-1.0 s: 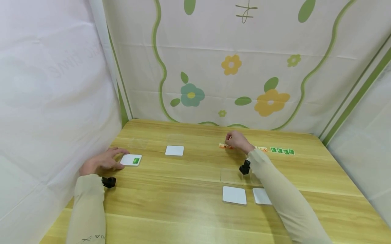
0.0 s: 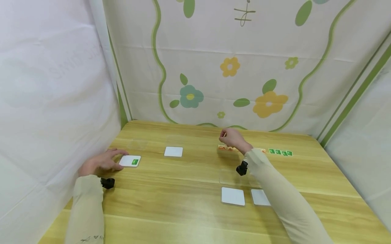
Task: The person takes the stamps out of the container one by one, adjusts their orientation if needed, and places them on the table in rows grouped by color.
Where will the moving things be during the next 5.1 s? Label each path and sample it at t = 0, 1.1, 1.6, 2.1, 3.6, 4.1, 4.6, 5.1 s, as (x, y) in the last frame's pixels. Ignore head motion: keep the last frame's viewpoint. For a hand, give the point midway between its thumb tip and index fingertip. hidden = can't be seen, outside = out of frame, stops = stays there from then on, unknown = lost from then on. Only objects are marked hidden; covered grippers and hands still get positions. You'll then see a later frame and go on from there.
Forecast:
right hand: (221, 140) (207, 137) (198, 140) (191, 142) (158, 159) (150, 163) (145, 167) (139, 166)

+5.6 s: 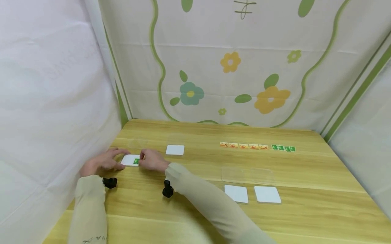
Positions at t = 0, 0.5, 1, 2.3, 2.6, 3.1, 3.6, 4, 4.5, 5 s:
green postage stamp: (136, 161) (136, 161) (136, 161) (137, 161) (137, 161) (137, 159) (139, 155) (142, 154) (149, 153) (153, 149)
right hand: (138, 163) (136, 161) (136, 162) (138, 161) (138, 161) (137, 159) (141, 155) (144, 154) (149, 153) (154, 149)

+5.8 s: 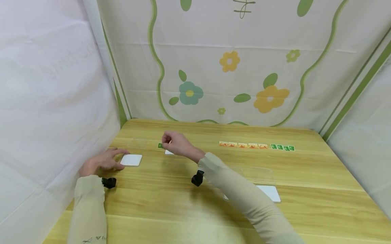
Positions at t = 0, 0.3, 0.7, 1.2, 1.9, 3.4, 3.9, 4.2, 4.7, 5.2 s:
green postage stamp: (161, 146) (162, 145) (168, 143) (176, 143) (188, 135) (218, 136) (224, 135) (227, 134) (234, 131) (239, 129)
right hand: (162, 145) (165, 144) (170, 143) (179, 142) (191, 134) (222, 136) (228, 136) (231, 136) (239, 132) (244, 130)

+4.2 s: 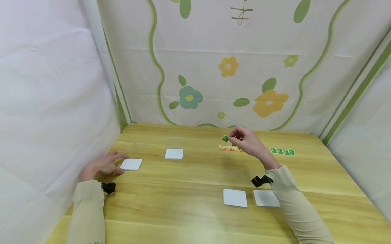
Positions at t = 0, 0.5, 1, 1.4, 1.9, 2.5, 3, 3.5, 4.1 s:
green postage stamp: (225, 138) (233, 135) (237, 133) (247, 129) (255, 128) (263, 130) (268, 132) (271, 134) (276, 136)
right hand: (230, 139) (237, 136) (242, 134) (252, 129) (260, 128) (268, 128) (273, 131) (276, 131) (281, 133)

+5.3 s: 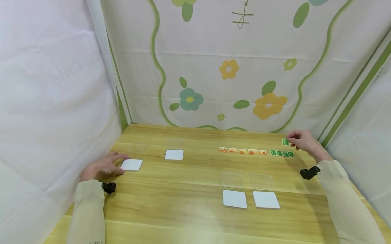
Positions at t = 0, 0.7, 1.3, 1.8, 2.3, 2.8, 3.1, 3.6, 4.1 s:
green postage stamp: (286, 142) (291, 145) (295, 149) (298, 154) stops
left hand: (125, 167) (125, 166) (125, 166) (125, 166) (125, 166) (126, 166) (125, 166) (125, 164) (126, 153)
right hand: (289, 139) (293, 142) (297, 146) (300, 150) (301, 152) (301, 153) (302, 153) (302, 152) (301, 147)

